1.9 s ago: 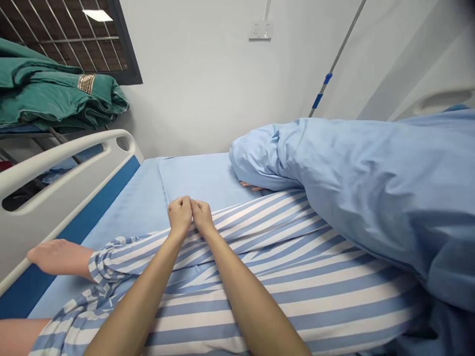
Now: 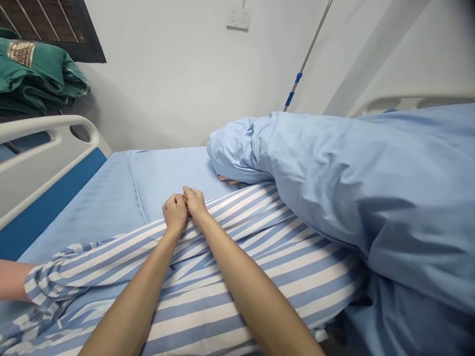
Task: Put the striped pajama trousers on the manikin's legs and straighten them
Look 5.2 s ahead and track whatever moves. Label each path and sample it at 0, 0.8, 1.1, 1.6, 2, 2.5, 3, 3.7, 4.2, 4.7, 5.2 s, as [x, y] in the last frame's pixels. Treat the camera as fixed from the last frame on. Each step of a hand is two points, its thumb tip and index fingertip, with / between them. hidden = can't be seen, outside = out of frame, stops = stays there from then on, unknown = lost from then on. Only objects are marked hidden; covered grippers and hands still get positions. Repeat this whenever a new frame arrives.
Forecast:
left hand: [179, 196]/[183, 205] [192, 185]/[193, 193] [193, 191]/[194, 201] [194, 192]/[194, 202] [205, 178]/[205, 187] [210, 185]/[212, 196] [216, 188]/[215, 197] [229, 178]/[232, 187] [230, 181]/[233, 191] unknown
right hand: [183, 187]/[188, 197] [200, 183]/[202, 197] [199, 184]/[202, 197] [206, 180]/[212, 194] [212, 180]/[215, 194] [215, 180]/[217, 191] [223, 180]/[227, 193] [234, 173]/[234, 184] [235, 172]/[237, 185] [245, 166]/[246, 178] [257, 158]/[257, 174]

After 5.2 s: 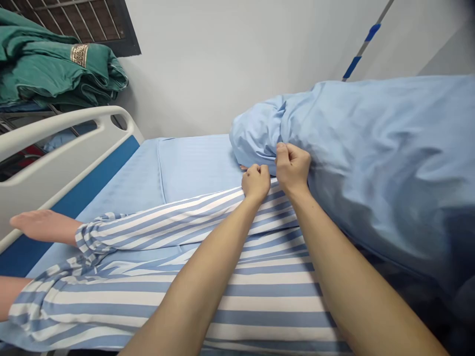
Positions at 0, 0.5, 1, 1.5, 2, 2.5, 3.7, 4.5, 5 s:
left hand: [262, 167]/[265, 176] [235, 174]/[235, 184] [119, 207]/[119, 216] [121, 209]/[128, 213] [114, 212]/[123, 213] [105, 189]/[114, 198] [118, 196]/[120, 207] [131, 197]/[137, 205] [134, 197]/[135, 207]
right hand: [280, 143]/[280, 163] [267, 161]/[270, 174] [265, 163]/[270, 175] [219, 174]/[218, 181] [108, 201]/[116, 211] [115, 194]/[120, 205] [120, 195]/[126, 207] [127, 191]/[130, 202] [135, 193]/[141, 205]

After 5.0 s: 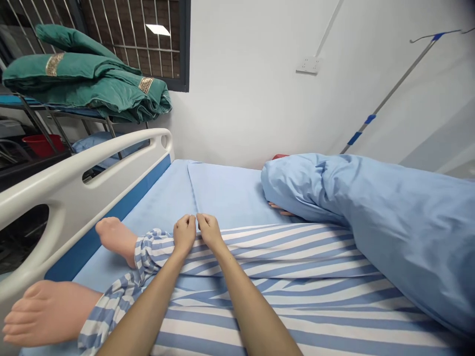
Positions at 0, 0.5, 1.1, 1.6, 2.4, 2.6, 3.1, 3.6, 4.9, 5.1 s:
left hand: [193, 217]/[193, 228] [203, 202]/[203, 211] [207, 213]/[207, 224] [214, 216]/[211, 227] [222, 211]/[224, 222] [221, 212]/[224, 222] [225, 213]/[225, 224] [231, 199]/[236, 213] [249, 202]/[251, 213] [259, 208]/[260, 219]
right hand: [199, 215]/[202, 227] [211, 208]/[211, 220] [209, 209]/[213, 221] [220, 211]/[220, 225] [229, 208]/[229, 220] [229, 204]/[230, 217] [236, 210]/[236, 224] [245, 207]/[242, 220] [266, 205]/[266, 218] [268, 204]/[268, 217]

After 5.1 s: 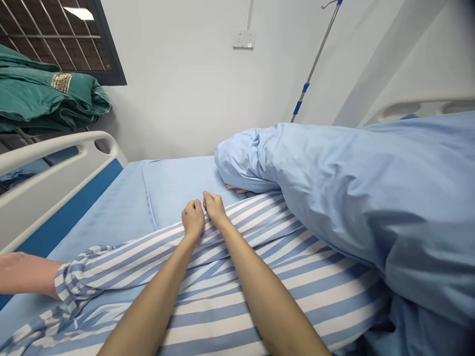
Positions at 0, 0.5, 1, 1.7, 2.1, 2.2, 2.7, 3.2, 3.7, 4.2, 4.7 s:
left hand: [196, 197]/[199, 207] [198, 201]/[204, 210] [202, 203]/[204, 213] [218, 195]/[223, 202] [218, 196]/[223, 204] [220, 196]/[223, 205] [230, 184]/[234, 192] [237, 190]/[240, 199] [240, 192]/[241, 201] [254, 179]/[256, 188] [255, 186]/[257, 193]
right hand: [204, 190]/[206, 202] [203, 187]/[207, 199] [218, 190]/[220, 203] [224, 187]/[227, 197] [230, 182]/[235, 195] [234, 184]/[237, 196] [239, 182]/[239, 193] [243, 179]/[242, 189] [255, 180]/[250, 191] [261, 177]/[257, 187] [267, 170]/[260, 180]

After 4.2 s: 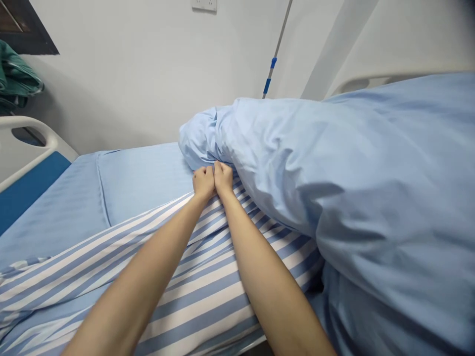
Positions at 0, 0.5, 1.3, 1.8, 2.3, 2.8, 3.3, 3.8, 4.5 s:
left hand: [209, 164]/[211, 174] [212, 171]/[215, 178] [140, 205]/[134, 219] [31, 242]/[26, 259] [30, 247]/[26, 264] [12, 249]/[36, 254] [12, 241]/[21, 254] [36, 239]/[42, 250] [45, 237]/[51, 250]
right hand: [216, 161]/[214, 172] [216, 153]/[213, 164] [221, 164]/[219, 174] [221, 165]/[220, 175] [189, 175]/[185, 181] [11, 245]/[24, 260] [21, 238]/[29, 252] [29, 234]/[39, 246] [43, 232]/[54, 247]

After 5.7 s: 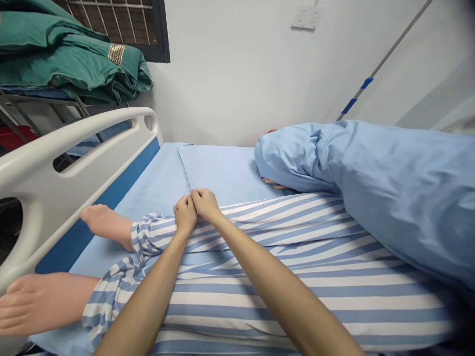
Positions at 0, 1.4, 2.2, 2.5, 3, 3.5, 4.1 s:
left hand: [191, 196]/[192, 208] [206, 192]/[207, 203] [213, 196]/[212, 206] [219, 186]/[220, 194] [225, 191]/[225, 201] [225, 192]/[225, 202] [237, 184]/[237, 193]
right hand: [194, 190]/[197, 201] [215, 187]/[212, 199] [221, 190]/[219, 203] [227, 187]/[226, 199] [230, 186]/[232, 197] [232, 189]/[233, 201] [243, 182]/[244, 193]

